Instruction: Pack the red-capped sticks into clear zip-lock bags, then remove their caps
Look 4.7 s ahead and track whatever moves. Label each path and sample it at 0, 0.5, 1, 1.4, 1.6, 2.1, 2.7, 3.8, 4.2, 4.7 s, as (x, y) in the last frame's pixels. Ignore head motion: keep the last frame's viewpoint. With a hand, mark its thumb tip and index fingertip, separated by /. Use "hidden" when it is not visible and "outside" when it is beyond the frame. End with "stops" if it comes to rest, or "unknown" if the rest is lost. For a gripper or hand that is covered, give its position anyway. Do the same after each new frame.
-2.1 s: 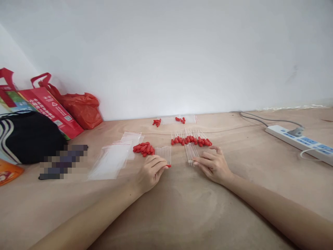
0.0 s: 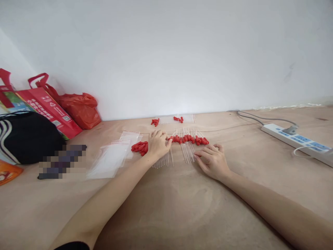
red rubber cap: (170, 139) (171, 162) (172, 167) (174, 171) (165, 166) (138, 135) hidden hidden hidden hidden
clear stick: (173, 133) (184, 162) (180, 167) (180, 171) (186, 164) (187, 153) (179, 156) hidden hidden hidden
red rubber cap: hidden hidden hidden hidden (170, 142) (170, 142) (170, 142) (170, 141) (163, 139) (170, 161)
clear stick: hidden hidden hidden hidden hidden hidden (167, 136) (169, 132) (170, 131) (177, 160)
left hand: (171, 140)/(168, 141) (167, 163)/(167, 163) (177, 171)/(178, 164) (174, 172)/(174, 173) (167, 169)/(168, 170) (138, 138)/(138, 134) (136, 138)/(135, 142) (173, 139)/(169, 140) (165, 141)/(164, 141) (172, 162)/(170, 162)
right hand: (197, 156)/(195, 156) (188, 164)/(184, 154) (183, 168)/(180, 166) (184, 171)/(182, 171) (191, 166)/(189, 165) (189, 153)/(185, 151) (178, 157)/(178, 156) (187, 153)/(192, 160) (186, 152)/(189, 156) (182, 163)/(178, 155)

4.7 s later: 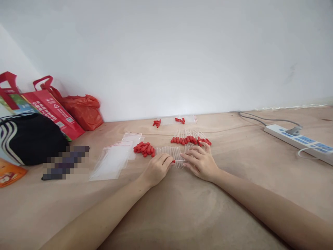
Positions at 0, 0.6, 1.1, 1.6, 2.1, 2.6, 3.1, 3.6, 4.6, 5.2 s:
red rubber cap: (173, 162) (174, 168) (148, 145) (137, 143) hidden hidden hidden hidden hidden hidden
clear stick: (180, 161) (181, 168) (192, 153) (186, 156) hidden hidden hidden hidden hidden hidden
red rubber cap: hidden hidden hidden (172, 141) (172, 141) (173, 140) (165, 141) (175, 161) (177, 170) (140, 144)
clear stick: hidden hidden hidden hidden hidden hidden (171, 131) (185, 160) (183, 170) (200, 152)
left hand: (175, 163)/(173, 163) (175, 168)/(174, 169) (150, 152)/(155, 145) (145, 143)/(143, 142) (156, 139)/(155, 140) (175, 140)/(170, 142) (164, 144)/(162, 146) (173, 162)/(171, 164) (176, 168)/(176, 171) (143, 145)/(145, 140)
right hand: (185, 164)/(181, 156) (187, 168)/(183, 168) (195, 154)/(193, 154) (188, 155)/(187, 153) (186, 158)/(187, 154) (200, 147)/(200, 150) (194, 151)/(195, 153) (187, 162)/(184, 155) (187, 170)/(185, 170) (205, 151)/(202, 149)

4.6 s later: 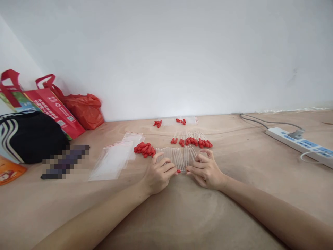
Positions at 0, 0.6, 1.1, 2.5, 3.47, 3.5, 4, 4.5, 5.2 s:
red rubber cap: (178, 172) (141, 144) (137, 147) hidden hidden hidden hidden hidden hidden
clear stick: (184, 172) (201, 154) (199, 158) hidden hidden hidden hidden hidden hidden
red rubber cap: (173, 141) (173, 141) (173, 141) (174, 165) (179, 170) (179, 170) (170, 169) (153, 152) (147, 159)
clear stick: hidden hidden hidden (187, 164) (185, 170) (184, 170) (192, 161) (200, 155) hidden
left hand: (177, 170)/(176, 173) (144, 145)/(145, 140) (142, 145)/(141, 145) (175, 166)/(172, 167) (178, 169)/(180, 170) (178, 170)/(180, 170) (168, 168)/(172, 168) (153, 153)/(154, 146) (145, 160)/(146, 161)
right hand: (188, 172)/(185, 172) (206, 153)/(202, 150) (201, 153)/(199, 151) (193, 166)/(189, 155) (191, 169)/(183, 168) (191, 169)/(183, 168) (199, 162)/(194, 160) (204, 153)/(200, 151) (201, 154)/(197, 152)

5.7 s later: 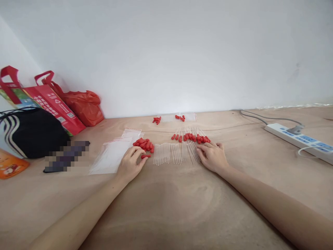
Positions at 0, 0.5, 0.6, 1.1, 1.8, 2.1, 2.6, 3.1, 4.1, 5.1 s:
red rubber cap: (173, 137) (173, 137) (173, 137) (173, 137) (173, 137) (173, 136) (170, 155) (175, 164) (177, 170) (127, 152)
clear stick: hidden hidden hidden hidden hidden hidden (183, 147) (183, 164) (183, 169) (203, 148)
left hand: (145, 155)/(145, 155) (143, 154)/(143, 155) (142, 154)/(141, 155) (137, 152)/(138, 154) (163, 145)/(162, 146) (173, 138)/(171, 139) (166, 157)/(166, 157) (173, 168)/(175, 162) (174, 170)/(175, 172) (130, 152)/(131, 146)
right hand: (199, 149)/(197, 149) (200, 149)/(197, 149) (199, 149)/(197, 149) (199, 149)/(197, 150) (200, 148)/(198, 149) (199, 147)/(198, 149) (194, 154)/(193, 140) (185, 164)/(183, 162) (187, 169)/(184, 168) (207, 151)/(204, 149)

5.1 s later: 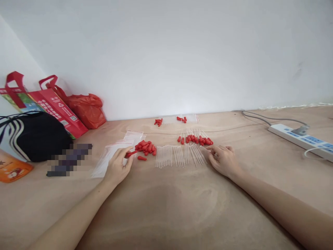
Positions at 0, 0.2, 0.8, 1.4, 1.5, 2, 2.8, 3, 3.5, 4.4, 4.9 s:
red rubber cap: (179, 139) (179, 139) (179, 139) (175, 134) (173, 136) (177, 168) (179, 171) (173, 172) (136, 156) hidden hidden
clear stick: hidden hidden hidden (178, 127) (181, 129) (187, 168) (186, 172) (188, 168) (206, 150) hidden hidden
left hand: (133, 154)/(134, 148) (137, 155)/(135, 155) (153, 156)/(153, 155) (176, 135)/(173, 138) (172, 139)/(170, 141) (176, 170)/(176, 169) (178, 171)/(180, 175) (171, 170)/(174, 172) (136, 158)/(140, 154) (147, 153)/(147, 154) (184, 141)/(178, 143)
right hand: (210, 153)/(207, 151) (207, 152)/(202, 151) (204, 152)/(199, 149) (205, 150)/(202, 150) (205, 150)/(202, 145) (190, 170)/(186, 164) (192, 172)/(190, 173) (197, 168)/(196, 170) (210, 151)/(205, 149) (208, 148)/(204, 150) (213, 144)/(210, 147)

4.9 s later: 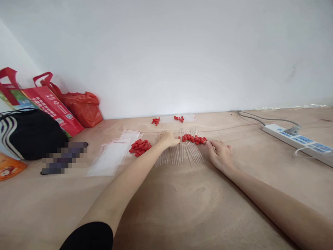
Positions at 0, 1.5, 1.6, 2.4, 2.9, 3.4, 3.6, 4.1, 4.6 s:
red rubber cap: (179, 138) (175, 171) (174, 172) (126, 149) hidden hidden hidden hidden hidden
clear stick: (181, 132) (180, 171) (181, 172) (201, 149) (203, 152) hidden hidden hidden hidden
left hand: (180, 141)/(175, 142) (174, 172)/(174, 172) (174, 173)/(174, 174) (127, 151)/(130, 148) (127, 155)/(129, 153) (184, 171)/(184, 150) (200, 173)/(191, 142) (194, 163)/(188, 145) (189, 140)/(183, 140)
right hand: (208, 143)/(205, 147) (186, 171)/(183, 170) (186, 171)/(183, 171) (206, 151)/(201, 150) (208, 151)/(205, 149) (204, 153)/(201, 151) (203, 154)/(200, 152) (198, 157)/(194, 151) (199, 156)/(195, 152)

